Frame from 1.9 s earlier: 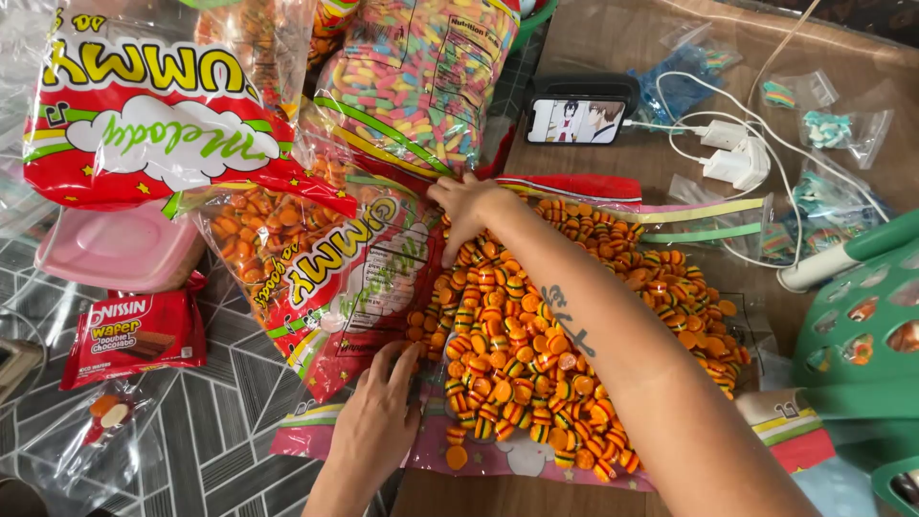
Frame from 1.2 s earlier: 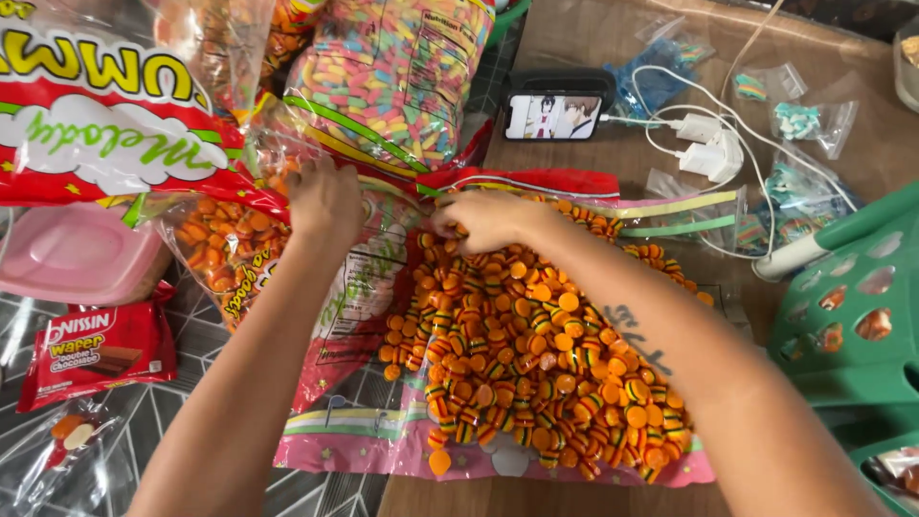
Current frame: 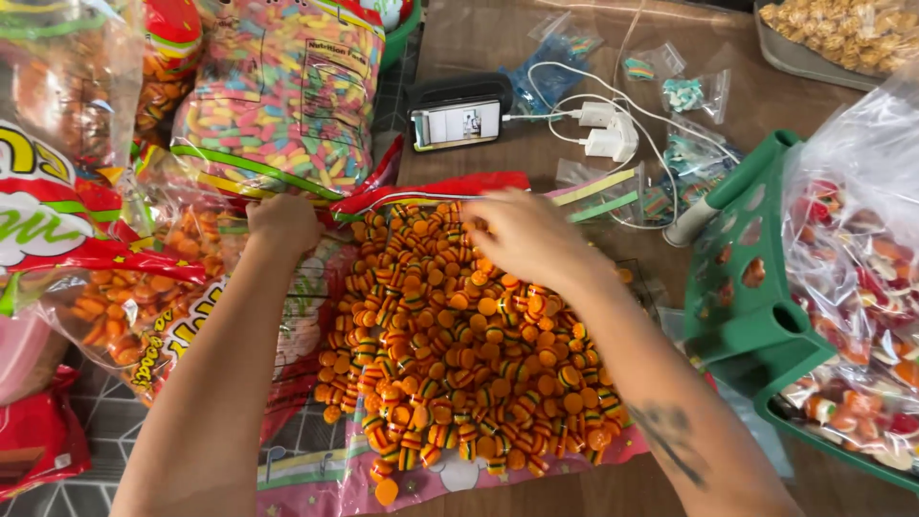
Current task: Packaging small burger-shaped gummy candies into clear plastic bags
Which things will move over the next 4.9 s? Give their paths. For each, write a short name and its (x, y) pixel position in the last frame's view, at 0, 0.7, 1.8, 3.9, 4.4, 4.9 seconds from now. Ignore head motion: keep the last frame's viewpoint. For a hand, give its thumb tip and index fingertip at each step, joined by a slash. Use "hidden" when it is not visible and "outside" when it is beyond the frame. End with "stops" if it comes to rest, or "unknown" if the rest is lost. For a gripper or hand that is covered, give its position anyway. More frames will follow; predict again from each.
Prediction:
partly emptied Melody bag of burger gummies: (194, 294) (197, 306) (191, 323) (209, 348) stops
left hand: (305, 223)/(297, 225) (305, 242)/(294, 234) (268, 322)/(252, 290) unknown
right hand: (471, 239)/(465, 225) (375, 204)/(373, 190) (381, 228)/(367, 216) unknown

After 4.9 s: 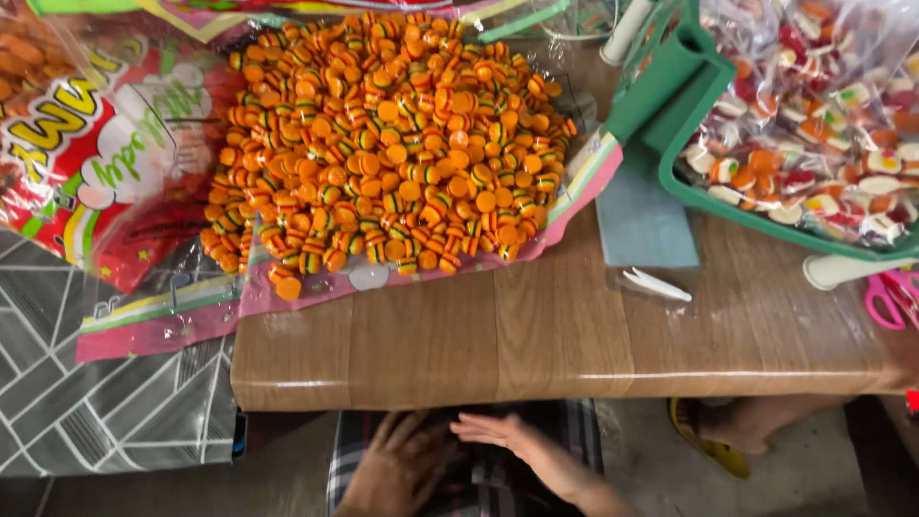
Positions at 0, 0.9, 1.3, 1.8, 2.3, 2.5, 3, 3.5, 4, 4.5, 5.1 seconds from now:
small clear plastic bag: hidden hidden hidden hidden (654, 241) (664, 257) (683, 329) (625, 367) (561, 416) (480, 443) (160, 229)
left hand: (438, 480)/(454, 442) (451, 424)/(480, 372) (361, 347)/(344, 317) (475, 340)/(494, 332) (635, 263)/(643, 270) (644, 270)/(643, 256) (718, 284)/(672, 287) (639, 396)/(632, 309) (543, 427)/(552, 397) (438, 471)/(460, 454) (121, 310)/(112, 274)
right hand: (507, 425)/(461, 427) (482, 340)/(439, 275) (637, 329)/(616, 288) (695, 260)/(691, 258) (703, 275)/(728, 236) (684, 287)/(741, 222) (755, 369)/(779, 226) (690, 382)/(784, 258) (573, 419)/(572, 349) (491, 474)/(512, 408) (502, 267)/(489, 223)

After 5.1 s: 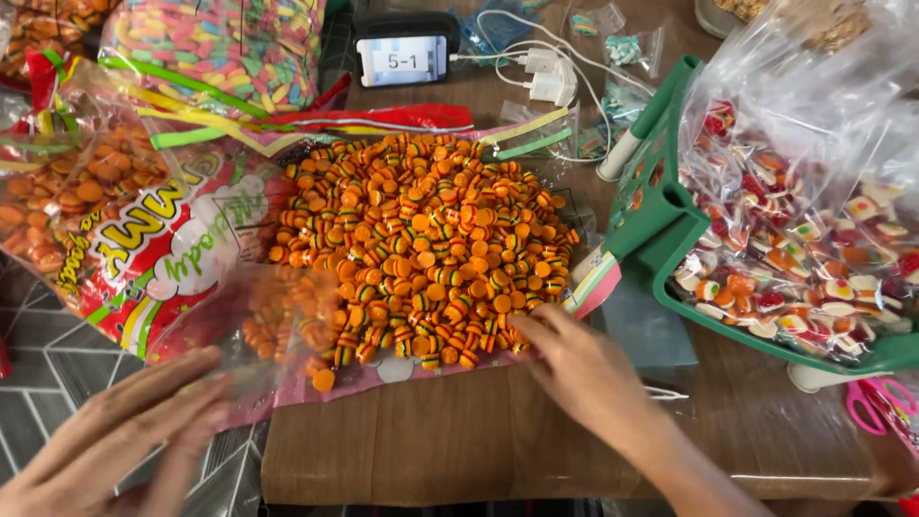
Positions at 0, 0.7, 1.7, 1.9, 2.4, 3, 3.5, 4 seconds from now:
small clear plastic bag: (266, 337) (385, 261) (456, 227) (450, 225) (401, 221) (409, 276) (453, 268) (454, 271)
handful of burger gummies: hidden (519, 310) (496, 130) (475, 122) (404, 218) (412, 288) (458, 275) (461, 289)
few burger gummies: hidden hidden hidden hidden hidden (494, 269) (521, 215) (465, 240)
left hand: (227, 406)/(229, 377) (386, 298)/(394, 290) (481, 227)/(480, 224) (470, 219)/(472, 219) (402, 269)/(398, 262) (400, 324)/(404, 318) (456, 306)/(454, 299) (466, 302)/(468, 288)
right hand: (523, 360)/(512, 319) (521, 314)/(505, 298) (478, 150)/(458, 127) (464, 130)/(446, 114) (508, 296)/(489, 257) (492, 286)/(483, 266) (508, 236)/(499, 204) (456, 263)/(441, 239)

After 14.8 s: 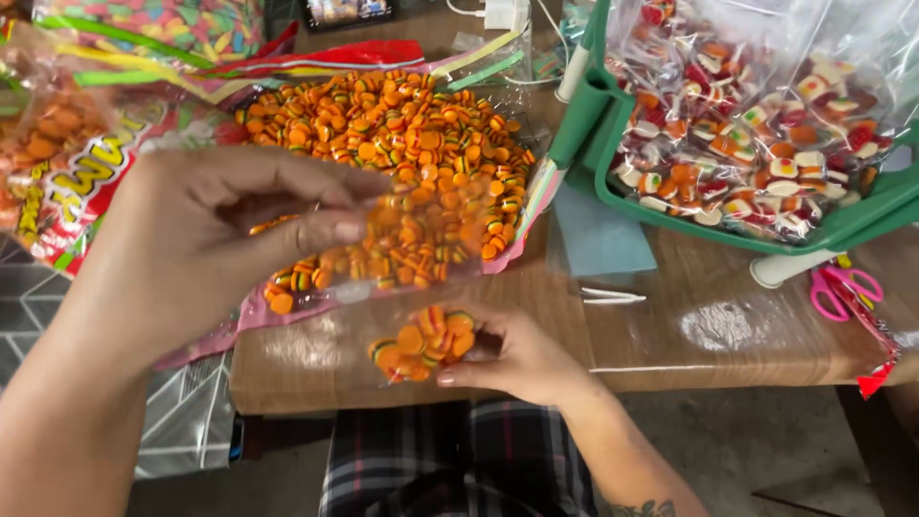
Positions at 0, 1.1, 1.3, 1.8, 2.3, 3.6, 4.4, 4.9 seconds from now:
small clear plastic bag: (416, 294) (432, 334) (433, 335) (427, 339) (421, 340) (320, 303) (388, 319) (403, 322)
handful of burger gummies: (422, 345) (456, 385) (457, 387) (447, 405) (435, 404) (336, 314) (396, 374) (419, 384)
left hand: (358, 231)/(366, 206) (359, 288)/(370, 265) (354, 265)/(366, 246) (343, 272)/(353, 246) (345, 295)/(360, 263) (281, 347)/(286, 319) (302, 273)/(313, 259) (337, 264)/(349, 244)
right hand: (439, 381)/(419, 320) (468, 390)/(456, 365) (469, 388)/(457, 367) (483, 411)/(454, 364) (466, 413)/(440, 374) (465, 289)/(454, 274) (422, 387)/(400, 344) (433, 388)/(423, 360)

